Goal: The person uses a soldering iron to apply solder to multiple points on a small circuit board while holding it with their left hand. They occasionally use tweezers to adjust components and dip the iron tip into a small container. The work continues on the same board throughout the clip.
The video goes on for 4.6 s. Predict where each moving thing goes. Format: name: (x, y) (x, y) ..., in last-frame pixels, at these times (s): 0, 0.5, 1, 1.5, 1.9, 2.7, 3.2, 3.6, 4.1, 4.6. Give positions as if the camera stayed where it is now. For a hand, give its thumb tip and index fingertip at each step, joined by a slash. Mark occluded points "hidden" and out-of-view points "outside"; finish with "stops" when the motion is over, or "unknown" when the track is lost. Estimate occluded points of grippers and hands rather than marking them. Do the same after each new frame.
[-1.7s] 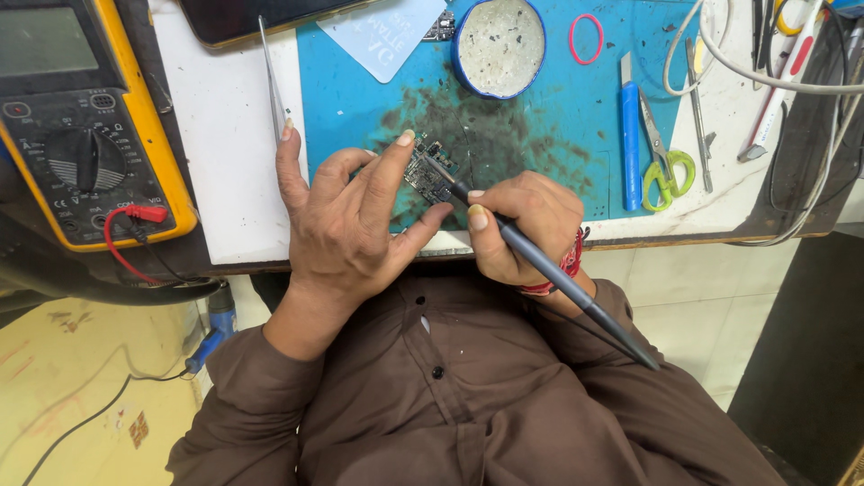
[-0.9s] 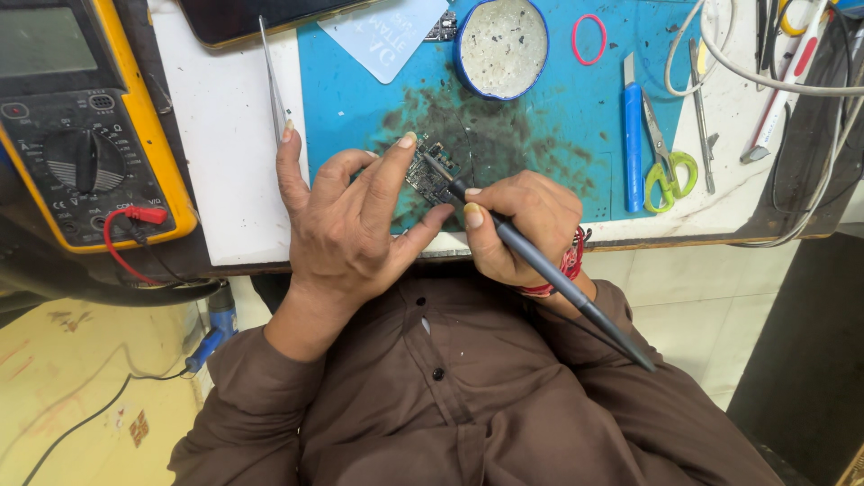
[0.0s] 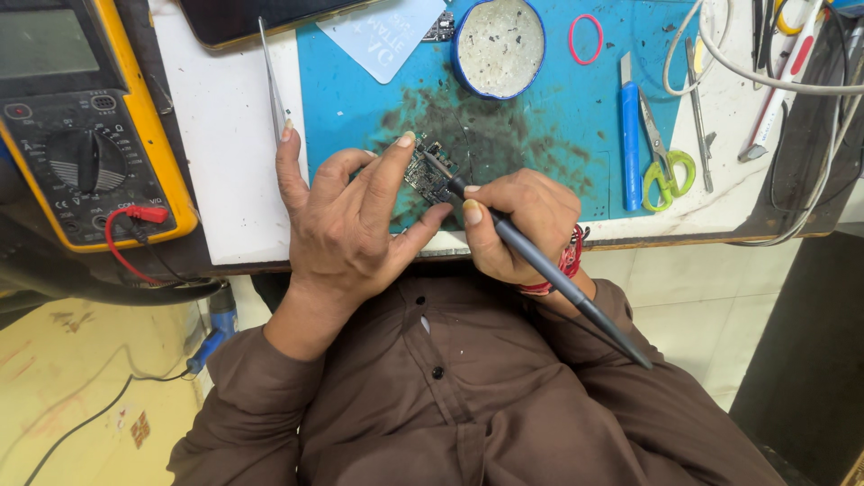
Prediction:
grey soldering iron: (531, 252) (540, 218) (547, 235) (528, 256) stops
small green circuit board: (428, 173) (428, 170) (434, 156) stops
left hand: (438, 207)/(398, 137) (406, 195)/(402, 126) (421, 191)/(390, 136) (422, 201)/(388, 162) stops
right hand: (471, 196)/(481, 194) (497, 183)/(527, 155) (500, 191)/(511, 168) (462, 209)/(474, 199) stops

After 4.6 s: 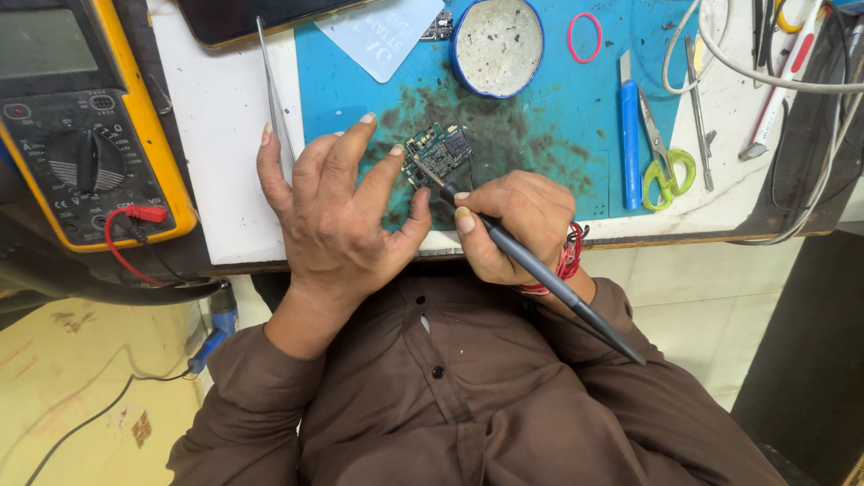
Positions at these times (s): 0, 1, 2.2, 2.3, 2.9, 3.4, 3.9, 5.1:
grey soldering iron: (522, 255) (520, 255) (517, 253) (517, 252) (476, 212) (522, 213) (542, 241) (540, 244)
small green circuit board: (435, 155) (435, 156) (435, 156) (434, 156) (422, 161) (414, 169) stops
left hand: (419, 197)/(392, 164) (419, 197)/(392, 164) (420, 198)/(393, 165) (419, 198)/(394, 162) (401, 183)/(388, 145) (430, 196)/(403, 128) (420, 192)/(395, 128) (421, 193)/(398, 130)
right hand: (463, 207)/(473, 201) (460, 208)/(471, 200) (459, 205)/(467, 199) (459, 205)/(467, 199) (443, 176)/(451, 141) (479, 175)/(501, 152) (473, 190)/(487, 187) (468, 189)/(483, 187)

